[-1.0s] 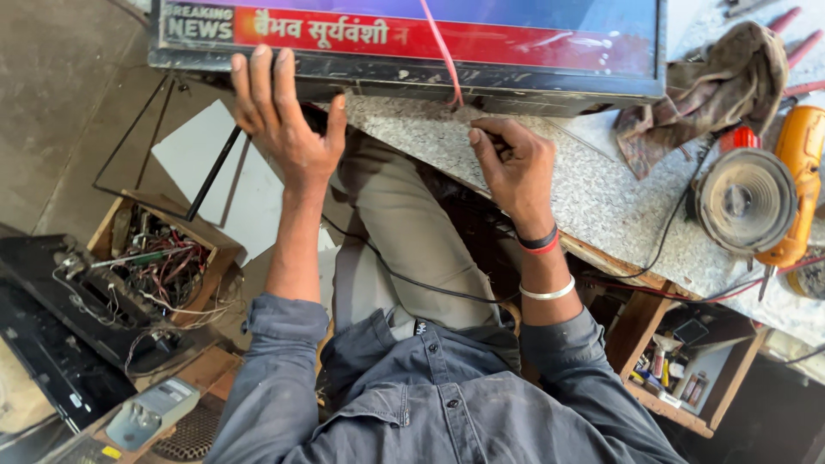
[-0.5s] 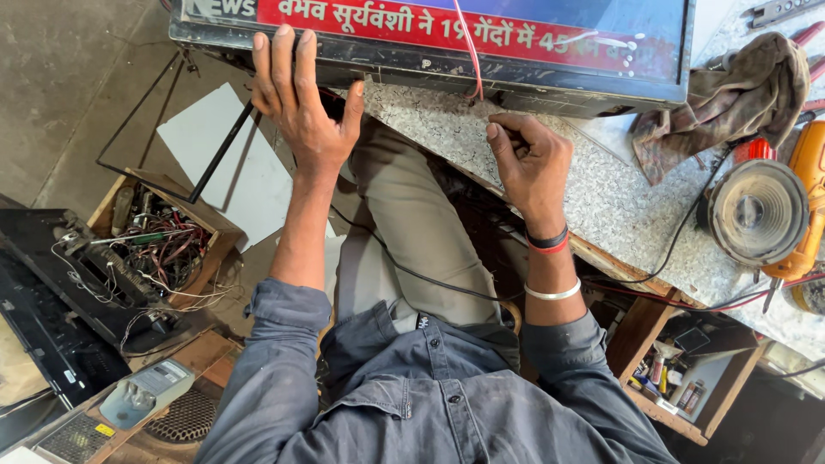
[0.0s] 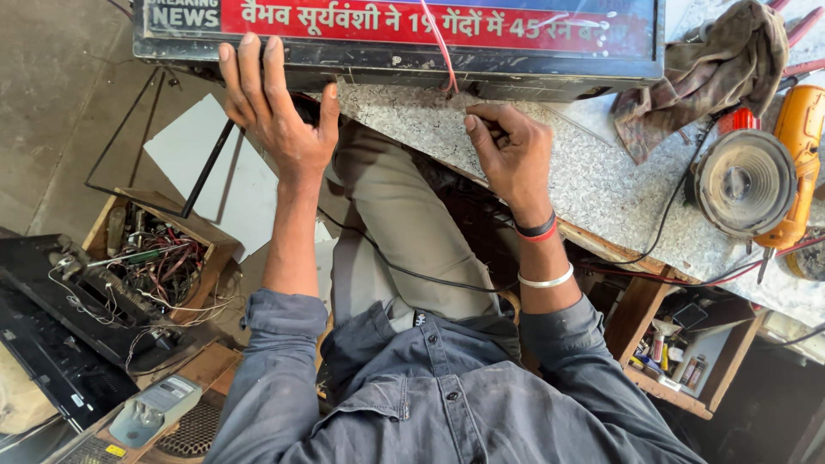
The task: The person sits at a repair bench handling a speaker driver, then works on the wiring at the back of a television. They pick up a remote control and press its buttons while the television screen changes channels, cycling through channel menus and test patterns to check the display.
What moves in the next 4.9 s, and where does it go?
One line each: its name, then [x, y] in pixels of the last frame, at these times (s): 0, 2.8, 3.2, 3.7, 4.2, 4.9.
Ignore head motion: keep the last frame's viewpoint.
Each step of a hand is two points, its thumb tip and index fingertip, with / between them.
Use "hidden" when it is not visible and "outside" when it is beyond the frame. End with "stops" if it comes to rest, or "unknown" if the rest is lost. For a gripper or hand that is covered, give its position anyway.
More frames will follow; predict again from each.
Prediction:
white remote control: hidden hidden [92, 66] [67, 59] [107, 44] [130, 68]

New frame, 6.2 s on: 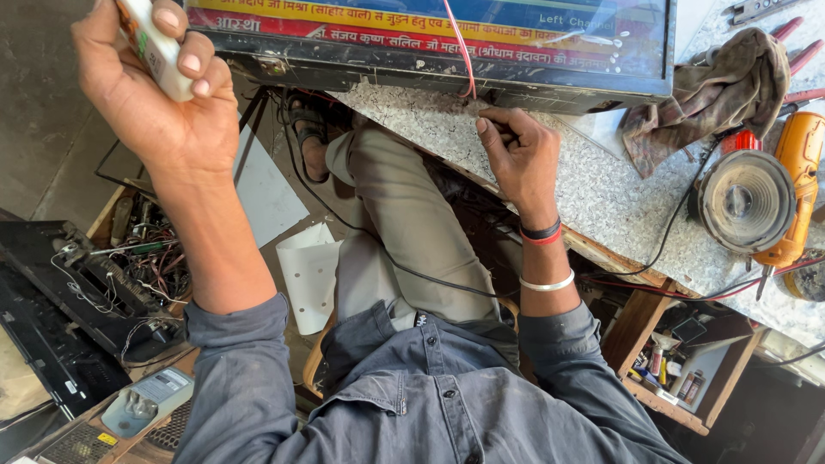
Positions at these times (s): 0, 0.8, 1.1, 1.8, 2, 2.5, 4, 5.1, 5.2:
left hand: [106, 18]/[145, 41] [107, 21]/[146, 29] [109, 24]/[149, 28] [119, 12]/[153, 35] [117, 16]/[152, 31] [112, 14]/[152, 8] [123, 40]/[153, 44] [131, 51]/[159, 46] [131, 53]/[161, 47]

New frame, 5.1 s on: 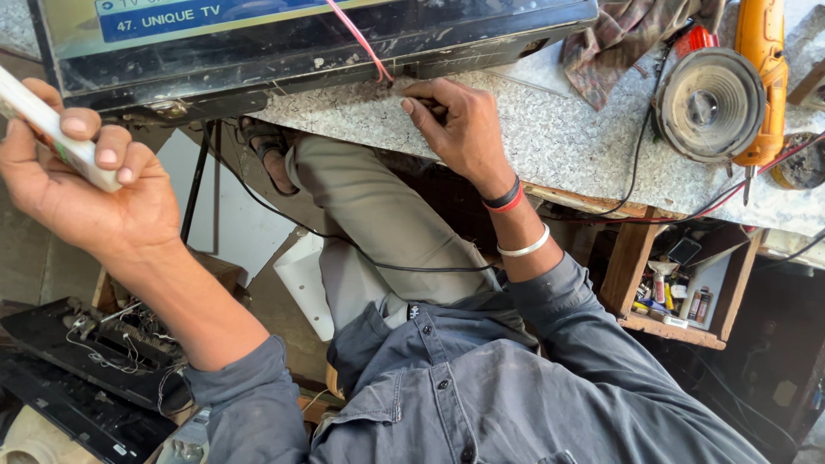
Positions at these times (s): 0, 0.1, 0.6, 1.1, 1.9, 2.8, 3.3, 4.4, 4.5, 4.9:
white remote control: [52, 128] [49, 124] [78, 138] [90, 153] [83, 129] [87, 124] [90, 122] [93, 122] [93, 131] [94, 134]
left hand: [25, 130]/[51, 117] [26, 132]/[52, 117] [57, 136]/[74, 110] [45, 143]/[69, 134] [65, 131]/[83, 100] [74, 131]/[97, 118] [74, 126]/[99, 111] [75, 126]/[103, 117] [73, 133]/[99, 122] [69, 129]/[98, 124]
right hand: [405, 101]/[409, 90] [406, 101]/[409, 89] [413, 94]/[415, 88] [409, 88]/[415, 84] [409, 93]/[412, 88] [406, 102]/[409, 92] [621, 34]/[618, 17] [598, 26]/[572, 44] [593, 27]/[570, 53] [583, 30]/[567, 61]

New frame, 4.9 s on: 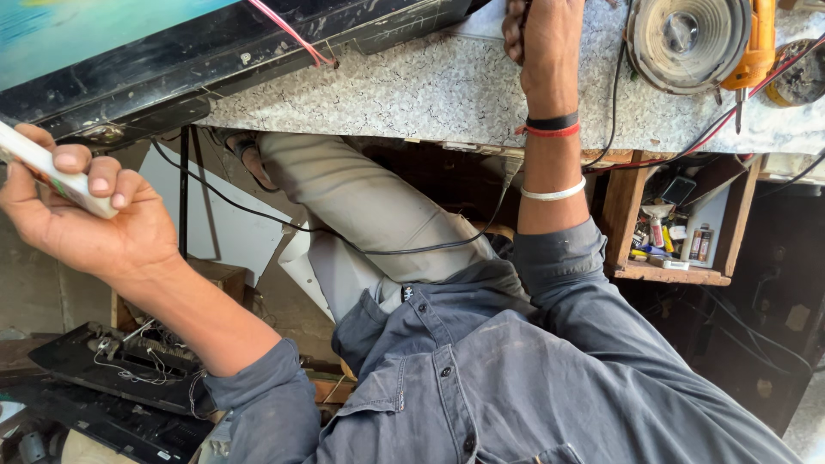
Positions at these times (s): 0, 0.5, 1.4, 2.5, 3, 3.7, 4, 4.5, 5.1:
left hand: [19, 167]/[47, 157] [25, 168]/[50, 157] [31, 171]/[53, 157] [36, 161]/[58, 147] [21, 156]/[46, 147] [29, 157]/[50, 145] [33, 163]/[53, 150] [34, 165]/[55, 146] [41, 166]/[57, 146]

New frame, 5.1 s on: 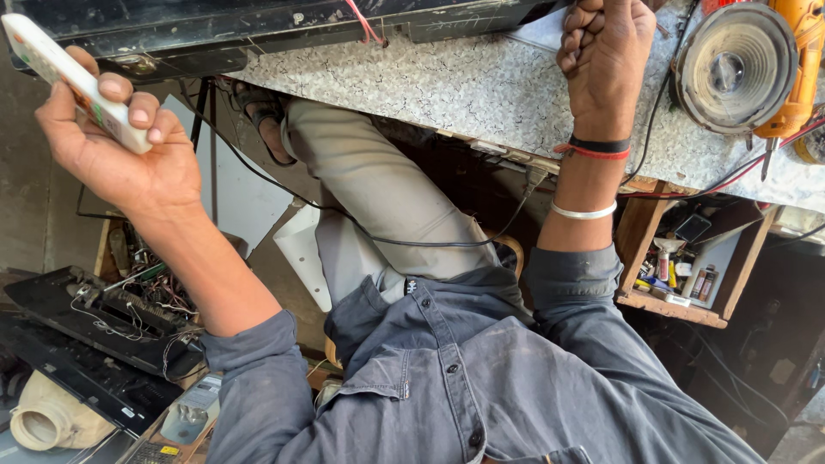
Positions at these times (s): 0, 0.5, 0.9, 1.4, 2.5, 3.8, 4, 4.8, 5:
white remote control: [75, 84] [77, 83] [89, 100] [86, 97] [94, 93] [92, 86] [98, 84] [109, 83] [117, 80]
left hand: [65, 94]/[85, 77] [62, 90]/[84, 74] [61, 93]/[84, 68] [61, 95]/[84, 65] [81, 102]/[102, 84] [80, 96]/[103, 78] [79, 88]/[105, 75] [89, 83]/[114, 66] [96, 82]/[115, 57]
right hand: outside/[595, 12] outside/[592, 9] outside/[612, 0] outside/[586, 19] outside/[559, 27] outside/[548, 31] outside/[549, 33] stops

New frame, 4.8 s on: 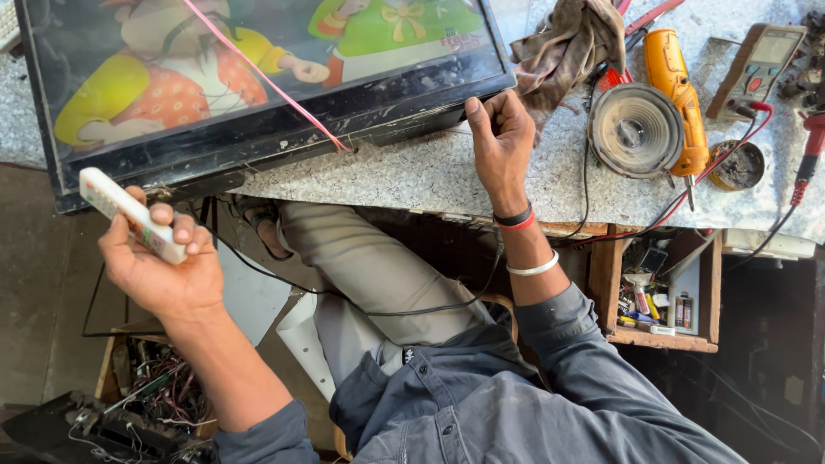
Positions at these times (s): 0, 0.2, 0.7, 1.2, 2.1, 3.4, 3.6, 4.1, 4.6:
white remote control: [132, 215] [139, 212] [140, 212] [141, 212] [142, 208] stops
left hand: [115, 218]/[136, 202] [121, 216]/[138, 195] [124, 217]/[141, 194] [126, 215]/[142, 192] [128, 208]/[145, 185] stops

